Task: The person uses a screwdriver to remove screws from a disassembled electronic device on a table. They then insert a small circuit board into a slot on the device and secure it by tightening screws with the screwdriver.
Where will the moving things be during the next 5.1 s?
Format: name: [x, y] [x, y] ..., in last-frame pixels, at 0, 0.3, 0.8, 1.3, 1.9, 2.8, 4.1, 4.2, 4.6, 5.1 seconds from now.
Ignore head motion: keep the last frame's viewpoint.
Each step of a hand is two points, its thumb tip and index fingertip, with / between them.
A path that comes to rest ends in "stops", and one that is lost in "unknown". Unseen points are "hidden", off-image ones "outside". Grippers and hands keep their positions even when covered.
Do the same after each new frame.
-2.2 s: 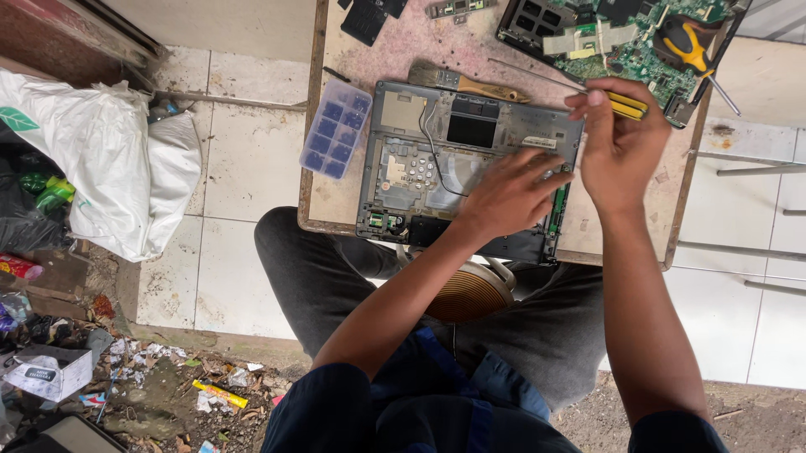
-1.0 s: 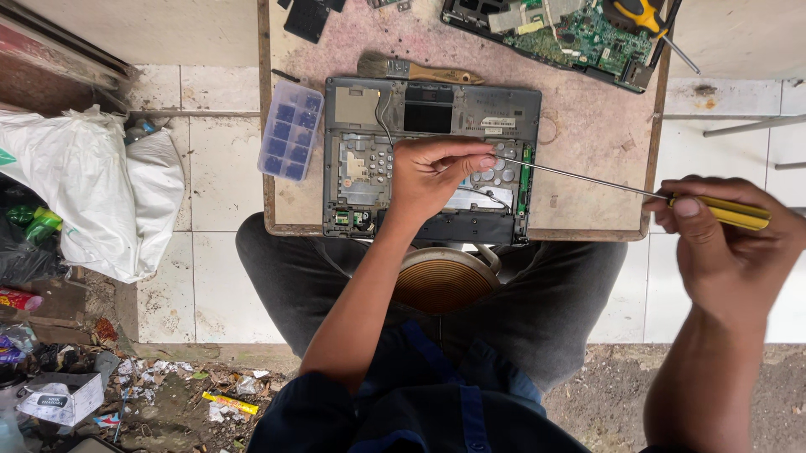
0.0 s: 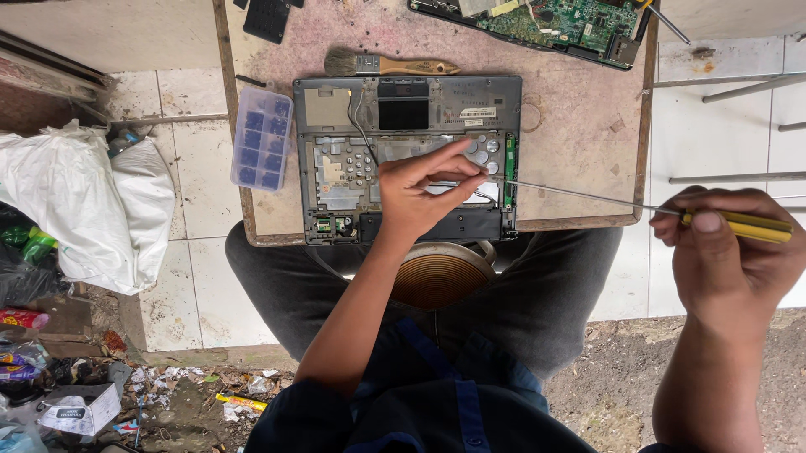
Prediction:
long screwdriver with yellow and black striped handle: [655, 209] [660, 229] [654, 250] [638, 261] [632, 273] [612, 253] [645, 242] [654, 245] [669, 261] [673, 276]
left hand: [484, 179]/[468, 139] [474, 199]/[454, 132] [463, 214]/[441, 152] [463, 203]/[453, 139] [458, 212]/[451, 147] [478, 195]/[470, 139] [495, 184]/[484, 134] [494, 182]/[488, 140] [506, 197]/[493, 155] [504, 219]/[484, 144]
right hand: [702, 215]/[703, 204] [716, 239]/[704, 228] [714, 267]/[694, 249] [686, 279]/[672, 263] [686, 292]/[674, 277] [643, 272]/[635, 256] [692, 261]/[677, 247] [704, 265]/[686, 249] [732, 292]/[717, 271] [737, 307]/[720, 285]

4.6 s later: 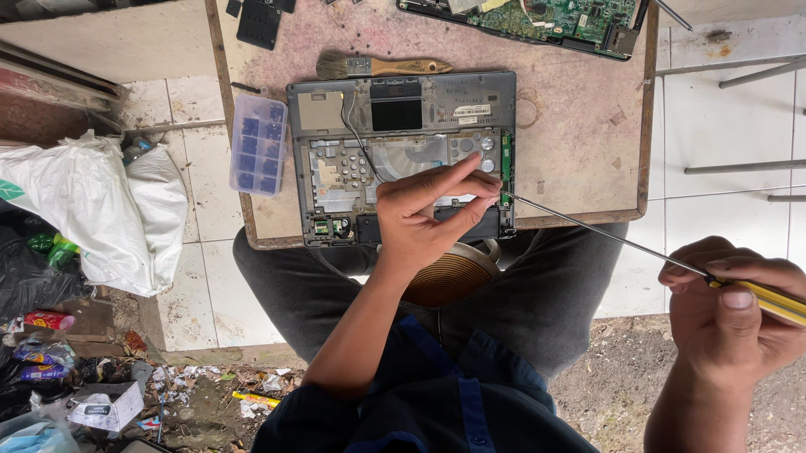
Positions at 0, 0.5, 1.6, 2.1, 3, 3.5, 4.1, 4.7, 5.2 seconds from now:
long screwdriver with yellow and black striped handle: [667, 259] [673, 274] [674, 262] [677, 223] [621, 161] [616, 160] [617, 158] [618, 155] [619, 152]
left hand: [495, 197]/[476, 157] [493, 220]/[467, 146] [509, 214]/[503, 166] [499, 178]/[497, 149] [503, 180]/[508, 164] stops
right hand: [732, 291]/[717, 269] [738, 306]/[721, 283] [733, 274]/[710, 264] [730, 234]/[714, 233] [651, 153]/[641, 163] [643, 150]/[634, 160] [645, 150]/[634, 159] [645, 141]/[635, 154] [648, 140]/[639, 152]

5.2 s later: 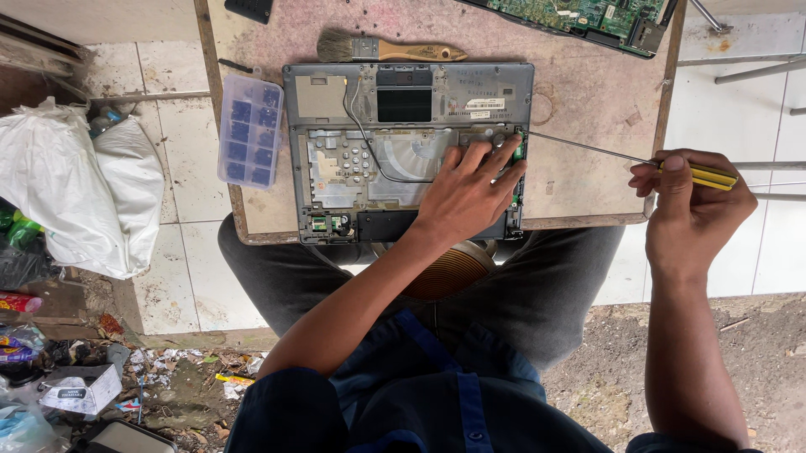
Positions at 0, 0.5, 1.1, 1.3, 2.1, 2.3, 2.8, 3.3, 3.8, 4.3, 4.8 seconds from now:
long screwdriver with yellow and black striped handle: [640, 160] [629, 124] [604, 100] [604, 102] [614, 112] [605, 114] [622, 96] [607, 96] [599, 79] [598, 103] [588, 94]
left hand: [511, 183]/[520, 164] [511, 182]/[520, 166] [512, 182]/[519, 166] [515, 183]/[521, 165] [514, 183]/[520, 165] [516, 183]/[520, 161] [568, 111]/[601, 100] [601, 121]/[602, 104] [587, 100]/[582, 112] [578, 120]/[582, 124] [580, 117]/[579, 121]
right hand: [674, 151]/[660, 161] [630, 108]/[651, 91] [608, 80]/[639, 82] [622, 97]/[622, 92] [641, 116]/[637, 100] [618, 94]/[638, 81] [595, 125]/[598, 87] [613, 61]/[661, 72] [595, 111]/[600, 59] [620, 114]/[599, 104] [608, 110]/[604, 60]

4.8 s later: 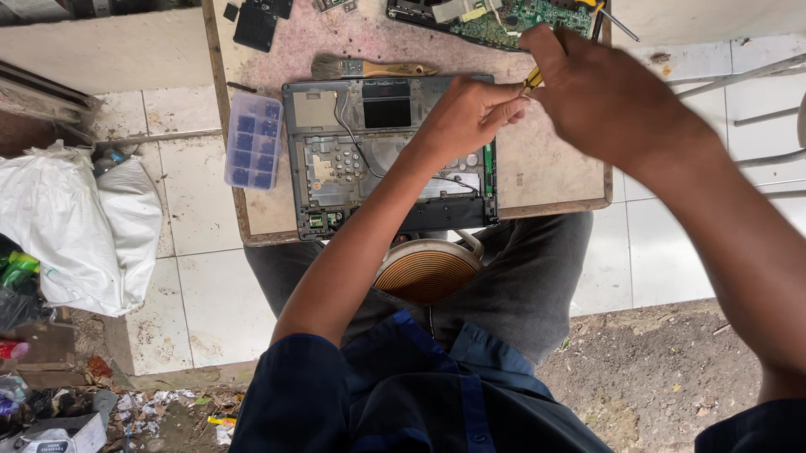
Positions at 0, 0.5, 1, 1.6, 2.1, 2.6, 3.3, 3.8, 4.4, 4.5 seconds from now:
long screwdriver with yellow and black striped handle: [529, 84] [531, 103] [582, 203] [597, 211] [587, 215] [573, 206] [532, 219] [535, 218] [560, 221] [564, 224]
left hand: [526, 105]/[527, 110] [505, 108]/[515, 88] [371, 47]/[355, 27] [368, 61]/[355, 36] [418, 51]/[407, 52] [414, 66]/[409, 49] [436, 164]/[421, 128] [440, 163]/[432, 126] [458, 166]/[451, 132] [460, 167]/[454, 134]
right hand: [545, 94]/[536, 55] [537, 88]/[571, 92] [620, 216]/[610, 220] [634, 223]/[620, 228] [618, 226]/[607, 230] [605, 220]/[594, 218] [574, 247]/[566, 230] [579, 251]/[572, 233] [607, 251]/[606, 241] [611, 254]/[611, 242]

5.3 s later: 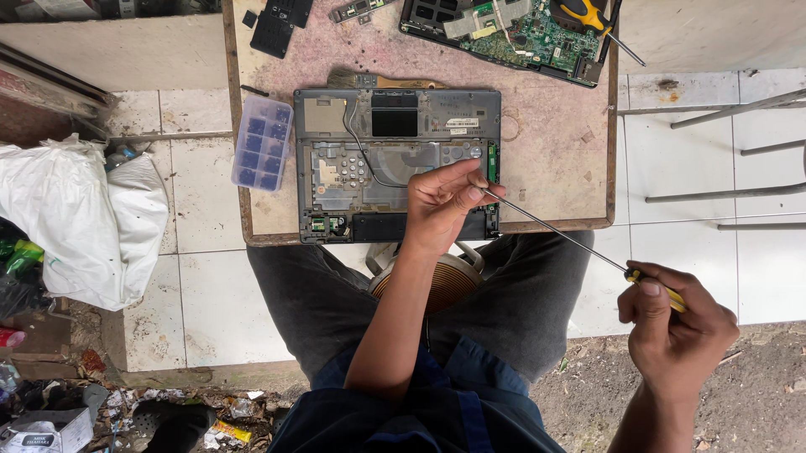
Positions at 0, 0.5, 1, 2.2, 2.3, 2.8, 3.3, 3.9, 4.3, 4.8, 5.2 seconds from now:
long screwdriver with yellow and black striped handle: [597, 254] [604, 242] [612, 225] [578, 218] [577, 217] [572, 217] [553, 206] [552, 198] [551, 194] [547, 187] [545, 187]
left hand: [479, 194]/[477, 163] [486, 190]/[483, 148] [482, 180]/[474, 141] [496, 193]/[499, 160] [497, 193]/[499, 160] [495, 193]/[498, 160] [530, 228]/[543, 198] [545, 207]/[536, 208] [540, 205]/[541, 212] [535, 195]/[522, 213] [534, 201]/[529, 214]
right hand: [653, 275]/[636, 267] [654, 269]/[653, 259] [662, 245]/[654, 240] [598, 217]/[609, 213] [598, 216]/[608, 212] [590, 215]/[600, 210] [563, 186]/[574, 214] [542, 177]/[557, 189] [536, 195]/[547, 164] [544, 181]/[538, 173] [537, 183]/[535, 171]

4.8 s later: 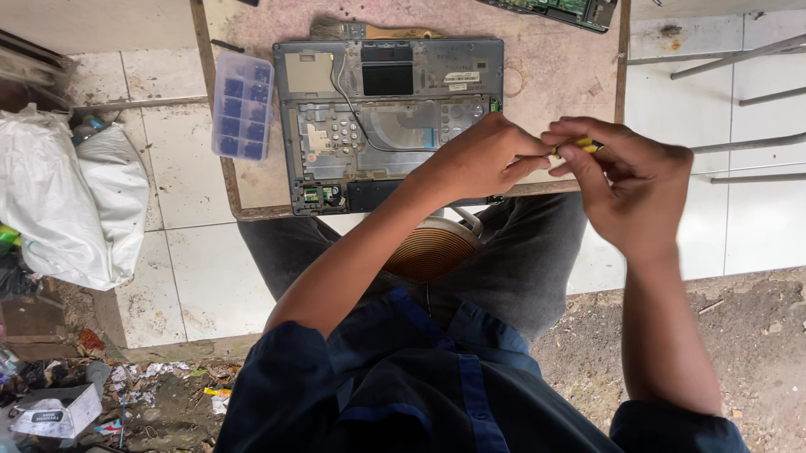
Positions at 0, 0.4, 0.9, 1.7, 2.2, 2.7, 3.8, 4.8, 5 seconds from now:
long screwdriver with yellow and black striped handle: [562, 148] [560, 149] [555, 168] [548, 168] [551, 174] [548, 176] [555, 159] [576, 124] [576, 133]
left hand: [546, 157]/[531, 177] [545, 164]/[538, 178] [539, 173]/[558, 156] [541, 170]/[546, 165] [538, 178]/[556, 174] [528, 175]/[547, 168] [473, 136]/[475, 125] [462, 143]/[463, 120] [464, 144]/[466, 124]
right hand: [562, 142]/[555, 133] [554, 145]/[552, 131] [570, 174]/[578, 150] [559, 155]/[568, 135] [544, 180]/[559, 155] [561, 187]/[567, 151] [586, 136]/[578, 144] [519, 94]/[533, 98] [524, 100]/[535, 107]

